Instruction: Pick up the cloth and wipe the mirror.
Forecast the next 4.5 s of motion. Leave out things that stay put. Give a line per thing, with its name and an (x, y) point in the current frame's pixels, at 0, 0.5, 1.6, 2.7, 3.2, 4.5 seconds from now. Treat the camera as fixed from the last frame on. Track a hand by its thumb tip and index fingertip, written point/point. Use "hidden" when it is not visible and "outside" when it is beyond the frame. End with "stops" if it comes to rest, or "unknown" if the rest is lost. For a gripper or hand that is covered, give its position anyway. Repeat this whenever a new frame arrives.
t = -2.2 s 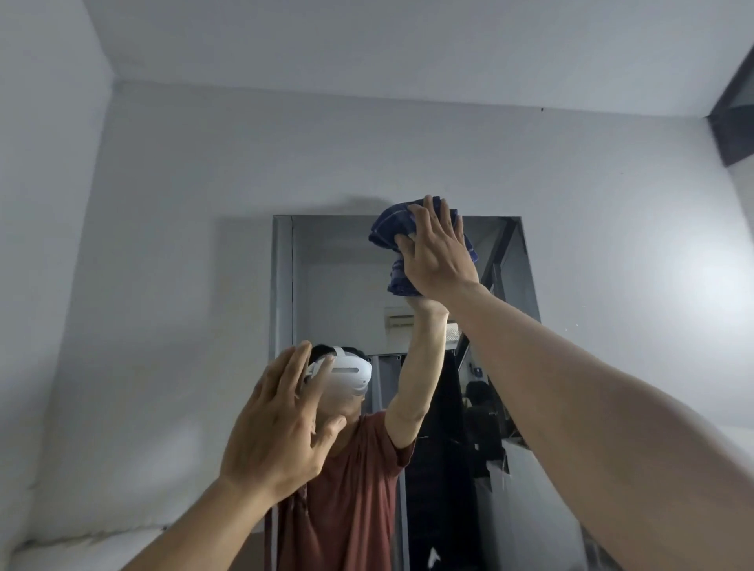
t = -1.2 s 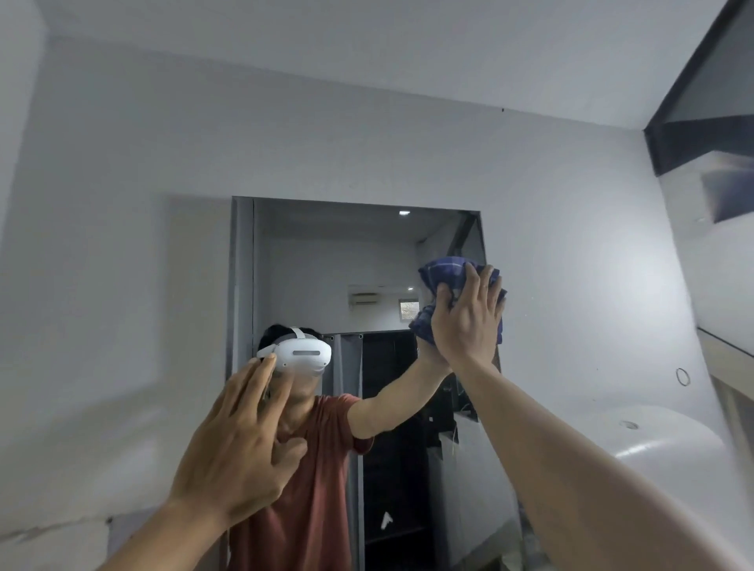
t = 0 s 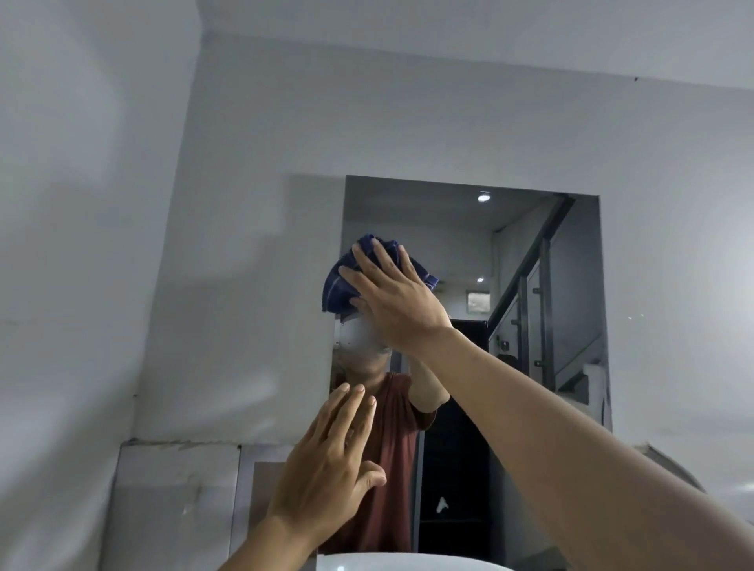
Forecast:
blue plaid cloth: (368, 273) (411, 330) (558, 343) (473, 334) (409, 363) (527, 389)
left hand: (389, 477)/(366, 404) (386, 484)/(369, 394) (383, 462)/(364, 401) (373, 411)/(352, 334) (357, 448)/(339, 349) (374, 469)/(367, 366)
right hand: (360, 297)/(347, 266) (405, 355)/(381, 324) (543, 345)/(561, 317) (458, 341)/(472, 307) (392, 381)/(387, 342) (517, 402)/(522, 362)

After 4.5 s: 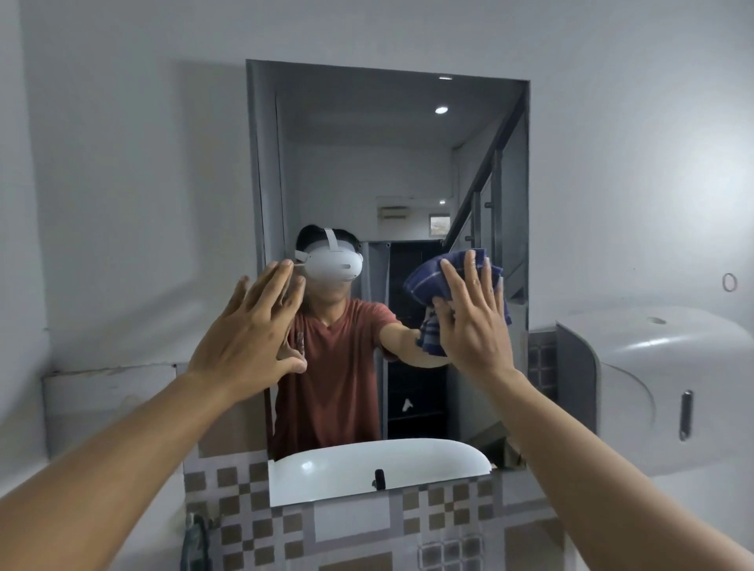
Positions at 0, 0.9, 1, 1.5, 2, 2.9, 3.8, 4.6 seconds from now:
blue plaid cloth: (454, 285) (421, 332) (402, 324) (352, 339) (296, 392) (415, 360) (446, 436) (312, 468)
left hand: (311, 370)/(295, 277) (297, 370)/(288, 285) (298, 369)/(288, 284) (282, 301)/(285, 251) (280, 287)/(284, 236) (295, 356)/(295, 297) (289, 377)/(293, 314) (285, 367)/(292, 314)
right hand: (444, 298)/(450, 261) (401, 343)/(420, 309) (382, 339)/(398, 307) (334, 356)/(340, 317) (286, 417)/(260, 389) (401, 382)/(399, 345) (437, 447)/(445, 406) (298, 496)/(273, 473)

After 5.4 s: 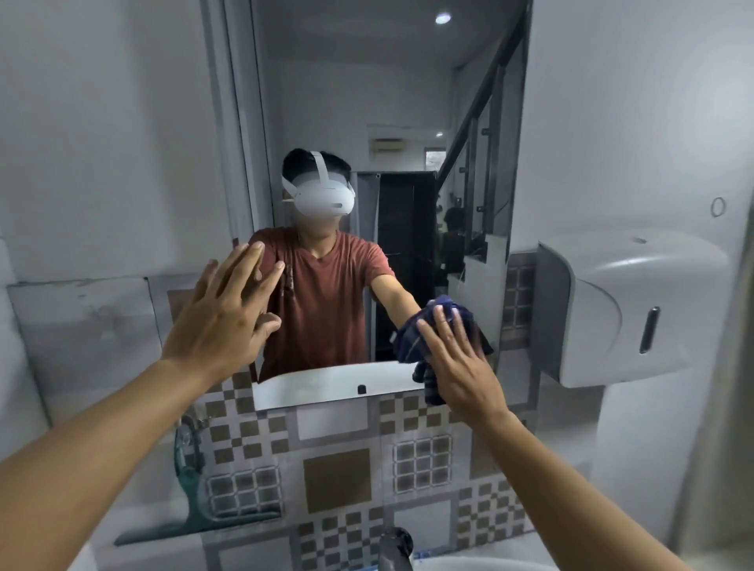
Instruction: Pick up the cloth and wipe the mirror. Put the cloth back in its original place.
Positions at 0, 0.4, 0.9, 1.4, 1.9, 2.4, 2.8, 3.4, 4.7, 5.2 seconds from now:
blue plaid cloth: (438, 339) (472, 370) (403, 381) (324, 399) (278, 410) (262, 453) (235, 451) (100, 389) (77, 344) (88, 341)
left hand: (272, 323)/(272, 262) (262, 306)/(264, 253) (262, 307)/(263, 253) (262, 306)/(265, 254) (262, 306)/(265, 255) (240, 324)/(251, 298) (207, 397)/(203, 405) (70, 327)/(65, 310) (42, 303)/(79, 298) (69, 309)/(79, 282)
right hand: (441, 358)/(429, 313) (459, 368)/(472, 336) (407, 404)/(390, 361) (315, 431)/(289, 403) (266, 439)/(240, 419) (269, 421)/(254, 410) (269, 413)/(229, 380) (165, 352)/(113, 318) (81, 323)/(108, 312) (104, 313)/(85, 286)

